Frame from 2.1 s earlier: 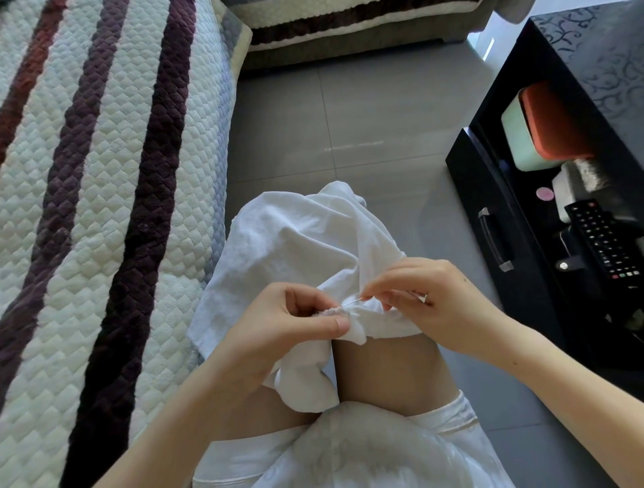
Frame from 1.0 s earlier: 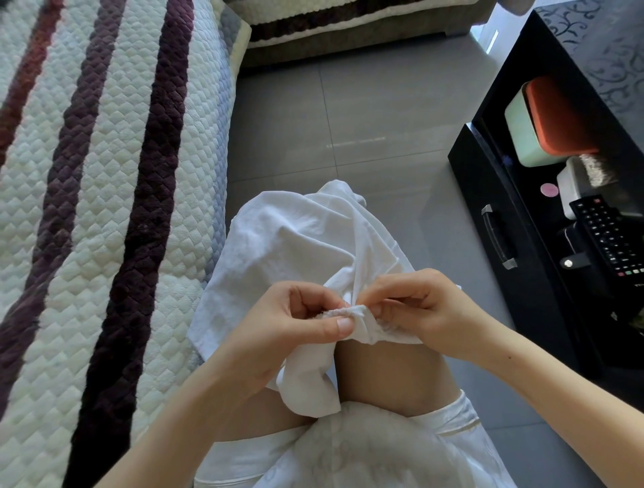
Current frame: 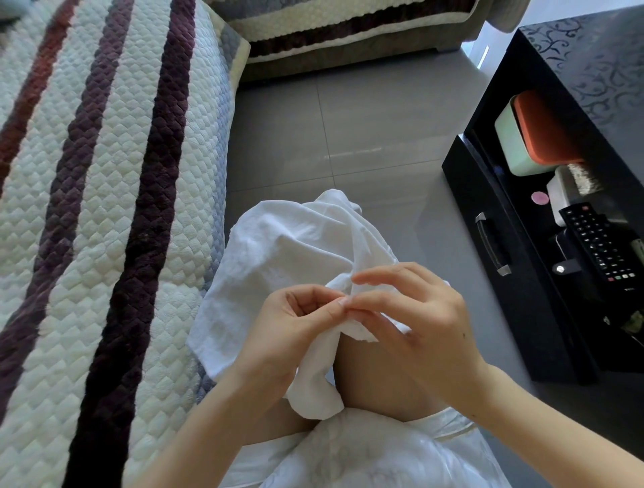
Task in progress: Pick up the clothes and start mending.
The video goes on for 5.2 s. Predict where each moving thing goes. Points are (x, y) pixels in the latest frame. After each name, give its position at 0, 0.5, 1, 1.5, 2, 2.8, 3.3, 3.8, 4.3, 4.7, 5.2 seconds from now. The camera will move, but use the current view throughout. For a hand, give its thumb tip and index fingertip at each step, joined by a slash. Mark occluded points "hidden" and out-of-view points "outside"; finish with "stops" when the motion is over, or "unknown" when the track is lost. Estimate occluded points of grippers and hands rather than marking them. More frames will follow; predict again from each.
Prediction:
white garment: (298, 266) (294, 268) (318, 289) (318, 289) (291, 255) (299, 271) (297, 274) (305, 267) (305, 267) (305, 270) (300, 266)
sewing needle with thread: hidden (366, 297) (369, 260) (340, 281) (356, 277) (464, 30) (454, 66) (440, 114) (425, 325) (353, 306) (352, 308)
left hand: (352, 302)/(359, 306) (340, 298)/(342, 299) (325, 269)/(328, 271) (334, 260)/(338, 264) (349, 276)/(346, 297) (359, 323)/(353, 329) (358, 343)/(350, 337) (367, 261)/(379, 338) (326, 323)/(334, 325) (339, 312)/(339, 321) (350, 305)/(348, 317)
right hand: (352, 294)/(347, 294) (388, 264)/(382, 276) (374, 265)/(369, 266) (353, 282)/(342, 288) (359, 273)/(356, 278) (444, 60)/(442, 64) (387, 140)/(380, 144) (409, 164)/(411, 154) (414, 299)/(405, 306) (376, 292)/(370, 301) (362, 307)/(351, 305)

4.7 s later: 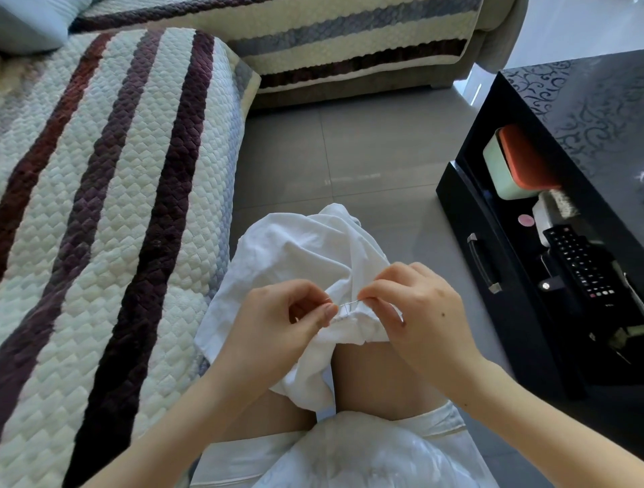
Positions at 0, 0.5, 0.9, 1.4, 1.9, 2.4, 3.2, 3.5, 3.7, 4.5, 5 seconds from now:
sewing needle with thread: (348, 303) (347, 301) (347, 312) (406, 292) (403, 295) (400, 292) (396, 304) (388, 317) (400, 314) hidden hidden
left hand: (336, 305)/(335, 313) (346, 300)/(344, 311) (348, 301)/(347, 319) (351, 302)/(344, 327) (357, 324)/(352, 332) (348, 320)/(349, 328) (366, 321)/(352, 338) (350, 324)/(343, 335) (346, 324)/(343, 330) (346, 321)/(345, 328) (365, 307)/(353, 327)
right hand: (369, 289)/(364, 299) (356, 302)/(346, 298) (352, 311)/(344, 309) (387, 299)/(364, 304) (394, 307)/(389, 322) (396, 304)/(392, 326) (372, 328)/(366, 339) (373, 355)/(379, 367) (391, 350)/(396, 362) (380, 311)/(381, 307) (355, 317)/(354, 308)

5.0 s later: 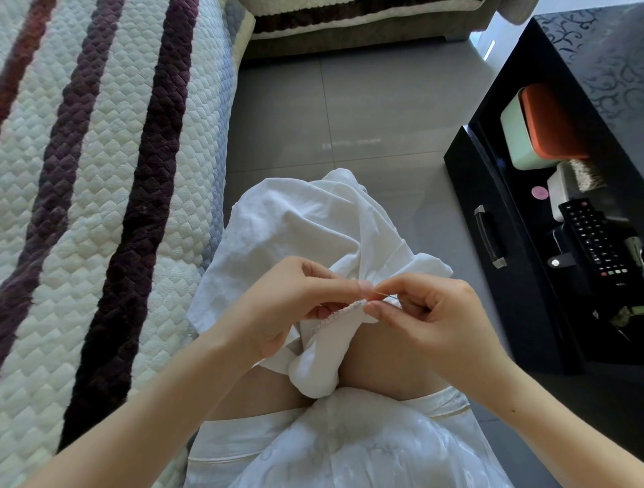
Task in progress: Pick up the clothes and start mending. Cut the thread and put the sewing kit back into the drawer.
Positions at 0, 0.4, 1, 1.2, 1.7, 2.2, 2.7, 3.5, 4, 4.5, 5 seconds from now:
white garment: (305, 246) (304, 245) (304, 245) (304, 246) (304, 246) (304, 245) (405, 271) stops
sewing needle with thread: hidden (373, 293) (387, 288) (388, 288) (402, 296) (408, 278) (505, 163) outside outside outside outside
orange thread snips: hidden hidden hidden hidden hidden hidden hidden outside outside outside (574, 249)
left hand: (381, 292)/(364, 312) (368, 302)/(367, 309) (358, 289)/(342, 309) (360, 288)/(359, 308) (363, 299)/(361, 309) (356, 290)/(361, 300) (486, 172)/(512, 186) outside outside outside outside
right hand: (368, 302)/(366, 290) (369, 305)/(376, 313) (376, 306)/(385, 320) (375, 303)/(383, 317) (388, 322)/(394, 332) (383, 308)/(395, 312) (523, 163)/(485, 173) outside outside outside (556, 254)/(517, 250)

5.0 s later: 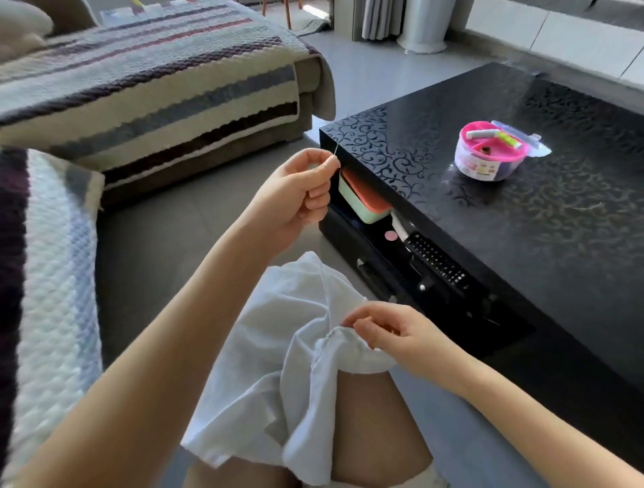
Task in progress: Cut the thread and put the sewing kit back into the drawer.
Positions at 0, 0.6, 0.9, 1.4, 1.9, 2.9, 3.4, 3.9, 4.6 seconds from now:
white garment: (292, 357) (292, 357) (292, 357) (292, 357) (292, 357) (320, 353) (317, 333) (309, 317) (309, 317)
sewing needle with thread: (337, 146) (348, 137) (354, 139) (357, 139) (348, 167) (349, 175) (353, 177) (352, 176) (521, 54)
orange thread snips: (344, 325) (339, 305) (346, 302) (336, 305) (351, 298) (366, 253) (374, 244) (409, 206) (531, 74)
left hand: (338, 165)/(334, 168) (343, 166)/(340, 168) (348, 168)/(346, 171) (350, 169)/(349, 171) (343, 188)/(342, 193) (342, 201)/(340, 206) (344, 202)/(344, 207) (341, 201)/(340, 206) (457, 129)/(456, 139)
right hand: (352, 323)/(335, 326) (345, 302)/(341, 319) (352, 298)/(343, 316) (342, 301)/(338, 318) (354, 295)/(352, 310) (370, 259)/(367, 278) (377, 246)/(378, 270) (418, 198)/(399, 224) (499, 76)/(492, 87)

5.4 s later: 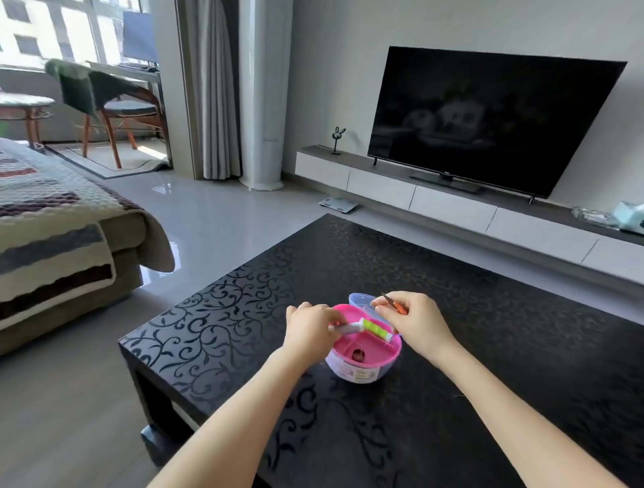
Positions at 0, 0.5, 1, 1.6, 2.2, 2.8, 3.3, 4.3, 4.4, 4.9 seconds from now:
orange thread snips: (395, 305) (379, 330) (402, 302) (374, 321) (397, 311) (397, 348) (374, 394) outside outside outside
pink sewing kit box: (362, 347) (362, 347) (362, 347) (362, 347) (362, 347) (346, 350) (341, 350) (206, 448) (165, 483) outside
white thread spool: (348, 328) (345, 333) (365, 295) (346, 319) (345, 321) hidden hidden hidden hidden hidden
black drawer: (161, 445) (161, 445) (161, 445) (161, 445) (161, 445) (161, 445) (161, 445) (161, 445) (161, 445) outside
left hand: (351, 322)/(347, 318) (333, 334)/(346, 323) (327, 329)/(331, 300) (316, 344)/(325, 325) (334, 320)/(329, 299) (303, 306)/(305, 307) (327, 346)/(325, 316) (175, 442)/(184, 414) (136, 479)/(146, 450) outside
right hand: (377, 305)/(371, 309) (377, 329)/(376, 340) (389, 300)/(385, 307) (358, 318)/(373, 333) (386, 316)/(390, 328) (392, 360)/(373, 347) (328, 378)/(351, 337) outside outside outside

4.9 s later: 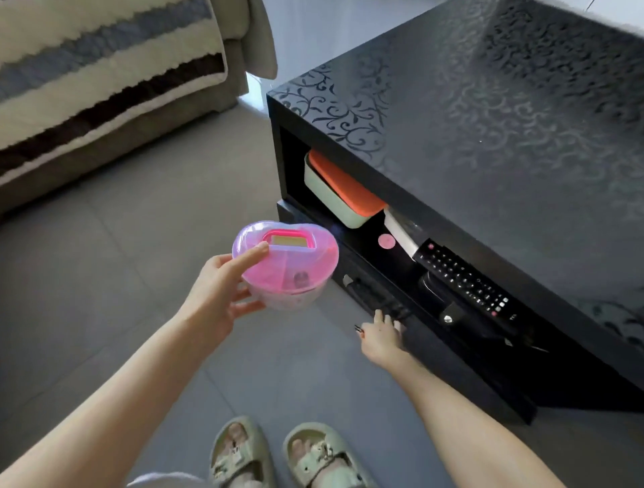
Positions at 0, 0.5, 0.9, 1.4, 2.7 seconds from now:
orange thread snips: (360, 331) (345, 357) (336, 359) (400, 361) (398, 362)
pink sewing kit box: (287, 263) (310, 280) (312, 276) (364, 310) (352, 322)
black drawer: (377, 305) (370, 317) (364, 332) (335, 356) (331, 358)
left hand: (271, 246)/(273, 256) (301, 264)/(292, 267) (296, 261)/(295, 268) (358, 296)/(342, 282) (336, 280)/(334, 280)
right hand: (362, 327)/(364, 325) (352, 390)/(347, 375) (342, 381)/(348, 375) (386, 306)/(382, 326) (337, 398)/(342, 368)

